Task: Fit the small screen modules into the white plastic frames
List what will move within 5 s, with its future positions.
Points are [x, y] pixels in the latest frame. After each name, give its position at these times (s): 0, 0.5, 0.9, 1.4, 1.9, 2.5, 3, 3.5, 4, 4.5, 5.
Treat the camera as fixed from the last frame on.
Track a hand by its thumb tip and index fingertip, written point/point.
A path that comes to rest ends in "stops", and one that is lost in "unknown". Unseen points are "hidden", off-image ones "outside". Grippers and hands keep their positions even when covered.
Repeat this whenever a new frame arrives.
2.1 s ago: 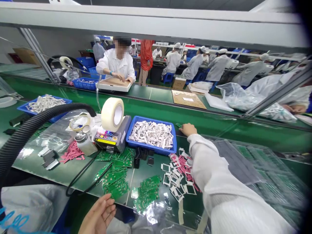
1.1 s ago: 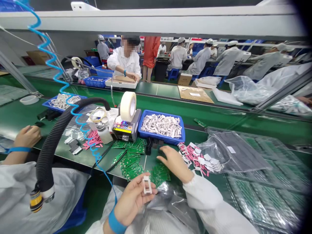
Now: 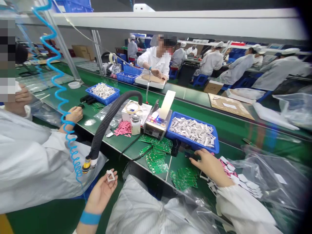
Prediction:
white plastic frame: [111, 175] [89, 174] [94, 174] [154, 205] [177, 183] [189, 191] [191, 198] [172, 178] [191, 196] [181, 192] [192, 209]
small dark screen module: [193, 157] [95, 176] [92, 181] [162, 189] [187, 182] [193, 182] [199, 196] [180, 176] [195, 190] stops
left hand: [110, 175]/[112, 169] [89, 172]/[88, 167] [95, 171]/[99, 167] [147, 203]/[161, 198] [173, 174]/[184, 181] [187, 189]/[194, 190] [190, 195]/[196, 196] [170, 173]/[178, 174] [191, 194]/[196, 193] [188, 191]/[196, 195] [191, 206]/[198, 207]
right hand: [192, 158]/[194, 156] [90, 184]/[97, 176] [91, 186]/[96, 184] [159, 194]/[163, 182] [181, 187]/[184, 175] [190, 188]/[185, 174] [200, 185]/[195, 190] [213, 194]/[216, 205] [192, 194]/[189, 182] [203, 209]/[191, 184] [202, 185]/[203, 189]

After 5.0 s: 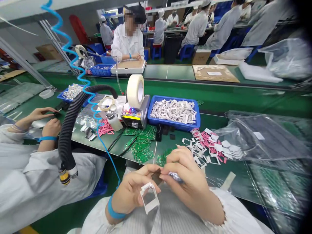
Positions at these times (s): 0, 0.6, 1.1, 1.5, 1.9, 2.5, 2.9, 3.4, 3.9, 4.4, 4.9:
white plastic frame: [150, 198] [153, 191] [151, 174] [154, 186] [141, 182] [157, 191] [163, 197] [162, 181] [162, 175] [159, 170] [159, 167]
small dark screen module: [157, 176] [158, 173] [158, 164] [161, 172] [161, 165] [161, 191] [162, 196] [163, 177] [161, 174] [159, 171] [159, 167]
left hand: [147, 195]/[159, 193] [150, 193]/[161, 188] [146, 169]/[157, 170] [151, 185]/[163, 186] [137, 178]/[151, 175] [159, 174]/[167, 192] [164, 182]/[173, 199] [163, 173]/[168, 174] [162, 168]/[166, 168] [155, 165]/[165, 164] [155, 163]/[164, 162]
right hand: [164, 169]/[164, 173] [163, 165]/[163, 171] [190, 169]/[194, 178] [162, 181]/[160, 167] [166, 168]/[163, 161] [165, 194]/[154, 185] [167, 192]/[153, 189] [172, 209]/[156, 177] [155, 188]/[153, 161] [214, 137]/[216, 136] [213, 131]/[214, 132]

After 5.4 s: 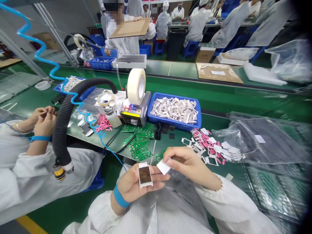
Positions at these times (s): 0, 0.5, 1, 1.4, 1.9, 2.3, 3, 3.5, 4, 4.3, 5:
white plastic frame: [145, 175] [151, 182] [151, 163] [156, 182] [152, 168] [151, 165] [157, 165] [156, 163] [154, 167] [148, 165] [142, 165]
small dark screen module: [145, 175] [151, 182] [150, 162] [156, 182] [151, 167] hidden hidden hidden hidden hidden hidden
white backlight plate: [164, 167] [158, 169] [158, 156] [171, 177] [169, 160] [152, 164] [157, 163] [156, 162] [154, 166] hidden hidden
thin white backing sheet: hidden hidden hidden hidden hidden hidden hidden [212, 135] [156, 168] [149, 164] [142, 164]
left hand: [141, 171]/[154, 170] [144, 181]/[156, 177] [148, 160]/[157, 157] [152, 178]/[164, 179] [148, 172]/[155, 158] [150, 170]/[154, 158] [154, 160]/[161, 159] [151, 159]/[160, 157] [150, 165]/[160, 161] [147, 164]/[154, 162] [138, 173]/[143, 164]
right hand: [166, 161]/[163, 163] [158, 163]/[151, 158] [193, 167]/[190, 170] [183, 174]/[175, 162] [172, 162]/[163, 150] [153, 169]/[151, 164] [208, 140]/[208, 142] [212, 136]/[211, 140] [163, 170]/[164, 172] [151, 172]/[153, 175] [144, 167]/[145, 165]

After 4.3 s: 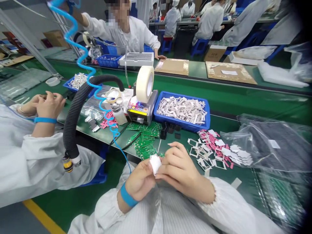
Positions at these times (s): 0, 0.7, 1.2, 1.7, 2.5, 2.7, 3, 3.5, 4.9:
white plastic frame: [156, 164] [149, 164] [113, 157] [83, 167] [146, 156] [147, 157] [148, 156] [155, 181] [156, 170]
small dark screen module: hidden hidden [113, 157] [122, 157] [146, 157] [148, 157] [148, 156] hidden hidden
thin white backing sheet: [156, 163] [149, 162] hidden hidden hidden hidden hidden hidden hidden
left hand: [154, 163]/[161, 161] [144, 171]/[150, 162] [108, 160]/[107, 153] [78, 170]/[80, 159] [142, 158]/[146, 149] [144, 158]/[146, 149] [146, 156]/[148, 148] [154, 179]/[155, 180] [153, 162]/[159, 156]
right hand: [159, 171]/[160, 174] [150, 165]/[151, 163] [137, 132]/[136, 134] [143, 118]/[142, 119] [151, 158]/[152, 165] [154, 153]/[155, 160] [154, 151]/[155, 156] [151, 178]/[146, 172] [174, 173]/[164, 167]

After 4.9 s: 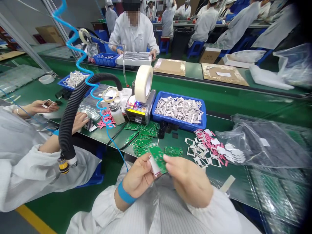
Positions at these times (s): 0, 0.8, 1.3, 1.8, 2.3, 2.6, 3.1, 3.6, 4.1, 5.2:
green circuit board: [158, 158] [167, 156] [217, 97] [222, 100] [230, 104] [237, 108] [237, 108] hidden hidden hidden
white plastic frame: hidden hidden hidden [199, 103] [212, 108] [166, 158] [125, 165] [78, 170] [84, 177] [162, 199]
small dark screen module: hidden hidden [176, 136] [176, 136] [176, 136] [176, 136] [178, 137] [86, 170] [86, 190] [167, 179]
left hand: [152, 161]/[158, 155] [163, 158]/[163, 147] [145, 156]/[147, 152] [150, 158]/[153, 155] [153, 158]/[156, 157] [169, 161]/[168, 148] [124, 163]/[127, 160] [76, 168]/[78, 164] [80, 173]/[90, 171] [165, 219]/[174, 195]
right hand: [174, 172]/[163, 166] [162, 165]/[164, 163] [214, 101]/[217, 99] [199, 106]/[199, 102] [221, 108]/[219, 112] [169, 166]/[167, 165] [176, 138]/[177, 135] [82, 174]/[85, 172] [81, 201]/[76, 195] [172, 170]/[171, 175]

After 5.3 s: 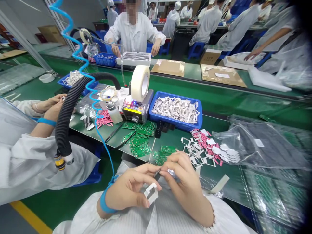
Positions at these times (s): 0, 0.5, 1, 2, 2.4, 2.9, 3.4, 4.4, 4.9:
white plastic frame: [151, 193] [148, 175] [150, 171] [144, 188] [146, 187] [146, 166] [154, 179] [161, 190] [157, 179]
small dark screen module: [158, 175] [155, 166] [156, 162] [155, 168] [154, 171] [154, 160] [160, 172] [161, 189] [157, 178]
left hand: [152, 210]/[163, 190] [146, 174]/[156, 171] [146, 171]/[157, 168] [140, 199]/[154, 184] [144, 202]/[158, 185] [140, 162]/[152, 163] [151, 182]/[161, 178] [164, 175]/[172, 194] [155, 170]/[165, 172]
right hand: [164, 168]/[163, 172] [170, 172]/[172, 180] [170, 171]/[171, 162] [161, 164]/[160, 167] [160, 163]/[158, 169] [180, 166]/[181, 172] [157, 170]/[154, 164] [169, 193]/[157, 186] [180, 198]/[159, 169]

